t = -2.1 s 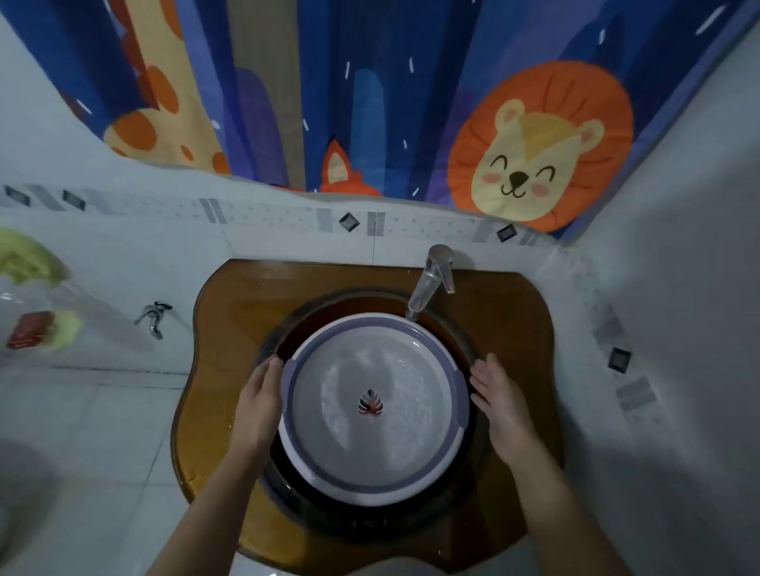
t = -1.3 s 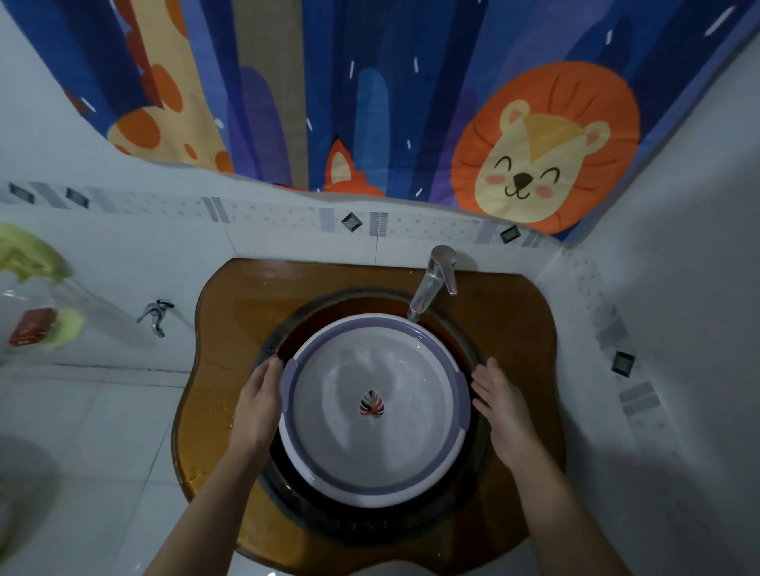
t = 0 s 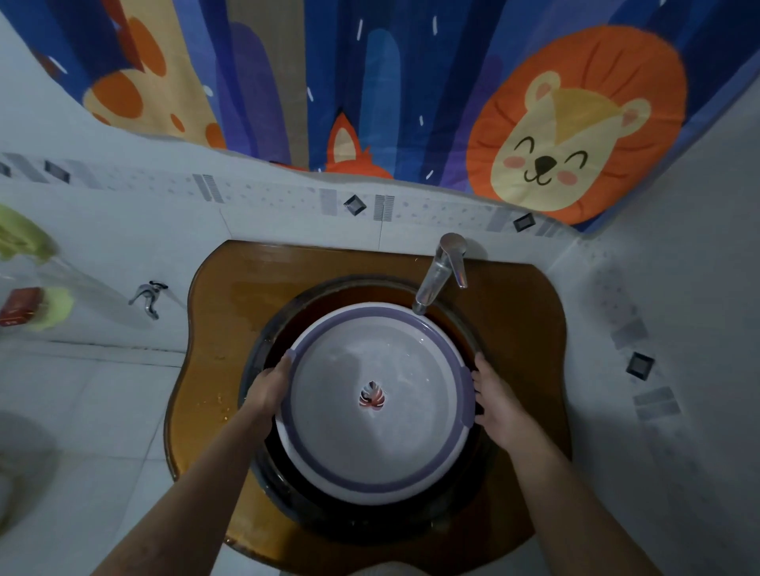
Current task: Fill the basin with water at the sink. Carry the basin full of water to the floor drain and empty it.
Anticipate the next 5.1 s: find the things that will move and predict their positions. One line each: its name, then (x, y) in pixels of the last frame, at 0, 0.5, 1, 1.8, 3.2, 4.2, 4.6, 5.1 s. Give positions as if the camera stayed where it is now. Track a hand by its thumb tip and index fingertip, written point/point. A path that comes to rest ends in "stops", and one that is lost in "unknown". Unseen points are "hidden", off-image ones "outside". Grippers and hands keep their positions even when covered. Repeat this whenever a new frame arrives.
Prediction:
white plastic basin with purple rim: (374, 401) (374, 402) (373, 404) (379, 401) (383, 426) (337, 459) (256, 517) outside
left hand: (288, 351)/(306, 383) (293, 348)/(310, 380) (294, 349)/(305, 386) (296, 341)/(298, 380) (260, 385)/(288, 396) (170, 474)/(206, 470) outside outside
right hand: (474, 354)/(467, 370) (463, 352)/(454, 369) (454, 349)/(455, 368) (467, 356)/(464, 368) (474, 354)/(460, 365) (405, 340)/(392, 354) (316, 363)/(306, 389) (147, 474)/(144, 503)

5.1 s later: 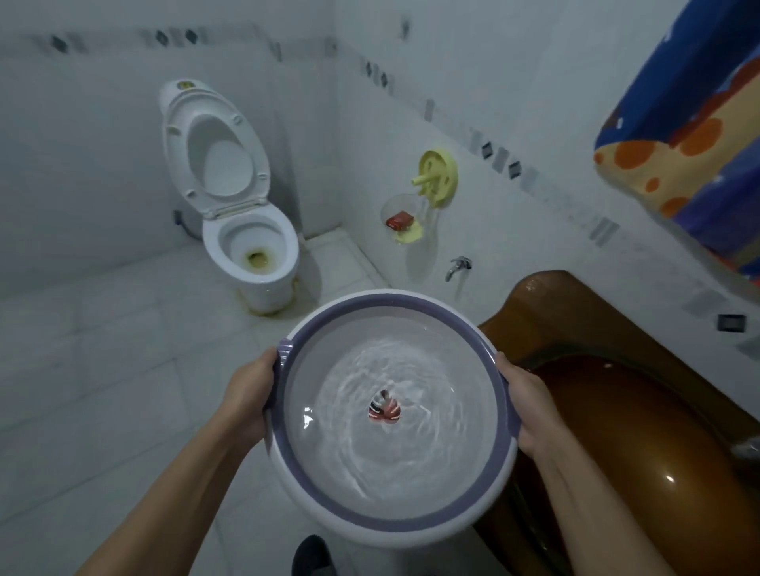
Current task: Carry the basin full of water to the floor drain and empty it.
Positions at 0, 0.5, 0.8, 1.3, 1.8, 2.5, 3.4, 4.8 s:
white plastic basin with purple rim: (391, 416) (305, 407) (286, 404) (287, 403) (283, 407) (300, 439) (320, 447) (317, 460)
left hand: (295, 346)/(302, 360) (192, 346)/(206, 363) (166, 358)/(183, 371) (164, 373)/(183, 387) (176, 390)/(191, 400) (222, 420)/(233, 427) (267, 430)/(273, 438) (273, 440)/(279, 450)
right hand: (495, 355)/(473, 367) (405, 334)/(389, 347) (380, 319)/(366, 334) (361, 312)/(352, 332) (352, 329)/(345, 347) (355, 382)/(351, 398) (358, 405)/(352, 415) (358, 425)/(353, 433)

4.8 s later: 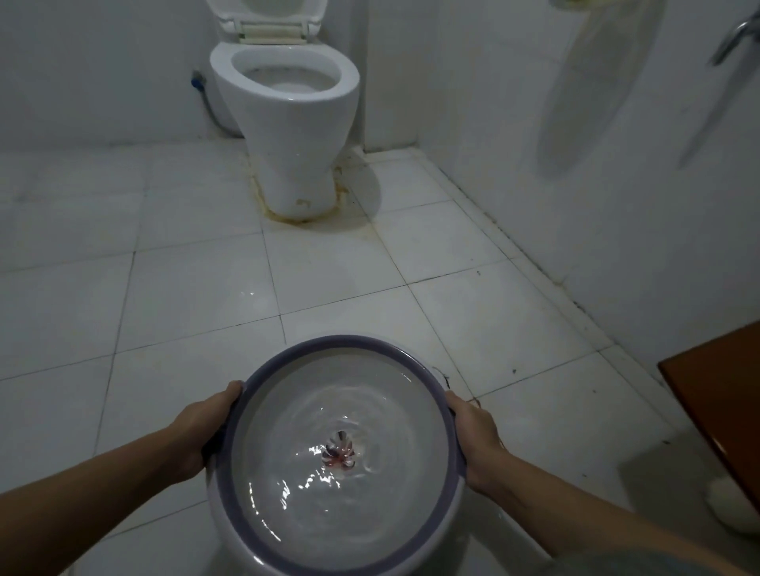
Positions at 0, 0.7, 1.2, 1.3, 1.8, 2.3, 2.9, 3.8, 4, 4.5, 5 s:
white plastic basin with purple rim: (337, 458) (327, 476) (333, 482) (334, 481) (335, 482) (339, 479) (339, 478) stops
left hand: (241, 385)/(252, 415) (239, 388)/(239, 424) (255, 382)/(253, 417) (258, 381)/(251, 415) (265, 380)/(253, 406) (273, 379)/(259, 402) (271, 379)/(258, 400) (276, 368)/(263, 392) (278, 368)/(265, 391) (278, 373)/(267, 389) (274, 376)/(267, 389)
right hand: (443, 395)/(428, 413) (438, 423)/(422, 438) (441, 440)/(428, 455) (441, 441)/(428, 457) (442, 442)/(430, 458) (442, 445)/(431, 460) stops

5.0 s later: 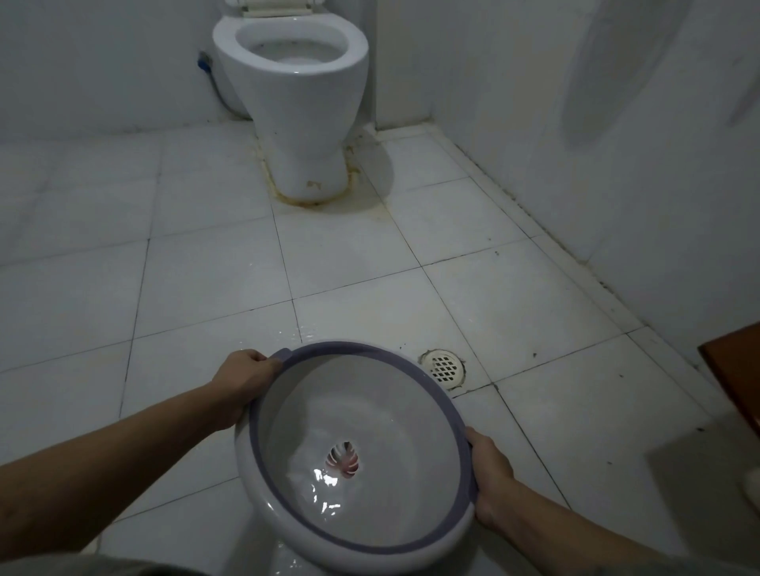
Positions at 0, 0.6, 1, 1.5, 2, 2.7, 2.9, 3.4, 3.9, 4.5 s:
white plastic basin with purple rim: (355, 458) (355, 457) (356, 454) (356, 452) (356, 449) (357, 446) stops
left hand: (284, 361)/(278, 374) (283, 360)/(277, 373) (284, 356)/(279, 371) (285, 353)/(279, 371) (283, 352)/(281, 367) (286, 351)/(285, 362) (287, 350)/(285, 361) (287, 353)/(285, 362) (286, 349)/(283, 358) (287, 346)/(287, 355)

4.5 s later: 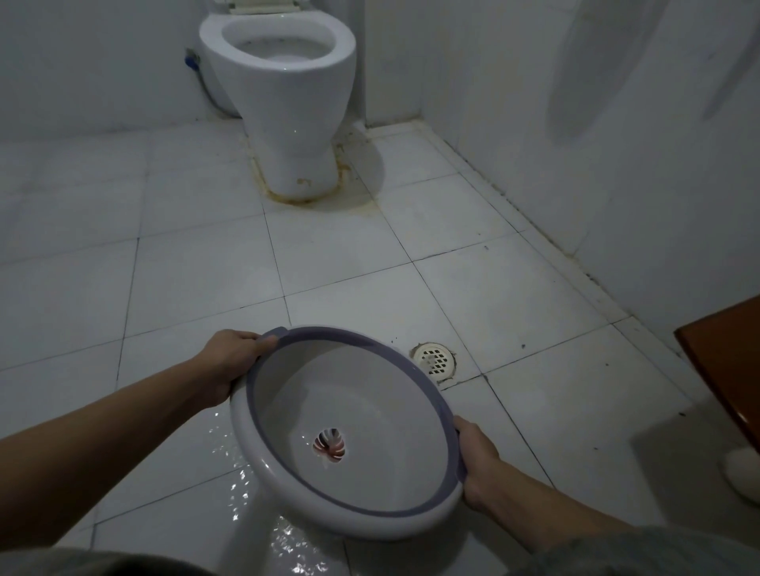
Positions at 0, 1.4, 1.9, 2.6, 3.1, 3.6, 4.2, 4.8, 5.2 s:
white plastic basin with purple rim: (347, 432) (346, 428) (345, 426) (346, 426) (344, 425) (347, 419) (346, 409) (348, 403) (346, 396)
left hand: (278, 340)/(278, 349) (277, 334)/(276, 341) (276, 332)/(275, 338) (275, 339)/(272, 345) (272, 338)/(267, 341) (275, 330)/(276, 335) (280, 313)/(280, 318) (287, 303)/(288, 309) (291, 294)/(292, 300)
right hand: (444, 422)/(429, 433) (444, 425)/(426, 434) (439, 424)/(421, 433) (442, 427)/(424, 438) (440, 428)/(422, 438) (437, 425)/(419, 432) (438, 430)/(422, 430) (437, 428)/(418, 428) (433, 427)/(417, 423)

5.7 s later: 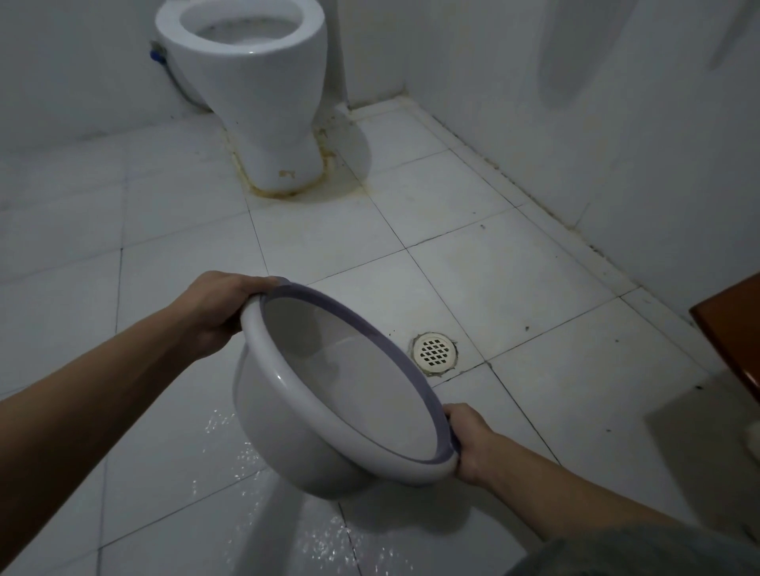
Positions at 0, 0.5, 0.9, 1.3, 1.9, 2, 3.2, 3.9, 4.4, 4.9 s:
white plastic basin with purple rim: (341, 391) (346, 390) (354, 391) (359, 385) (367, 361) (368, 359) (391, 339) (370, 360) (368, 360) (362, 366)
left hand: (281, 286)/(283, 290) (286, 280)/(284, 289) (293, 279)/(292, 289) (302, 269)/(299, 280) (328, 236)/(319, 245) (333, 233)/(323, 240) (374, 207)/(364, 212) (301, 268)/(303, 275) (271, 307)/(273, 319) (253, 343)/(259, 354)
right hand: (433, 417)/(413, 419) (441, 413)/(423, 416) (457, 416)/(443, 416) (453, 421)/(450, 420) (455, 423)/(457, 421) (456, 425)/(457, 423) (439, 432)/(455, 425) (464, 369)/(447, 383) (482, 320)/(470, 344) (472, 305)/(468, 331)

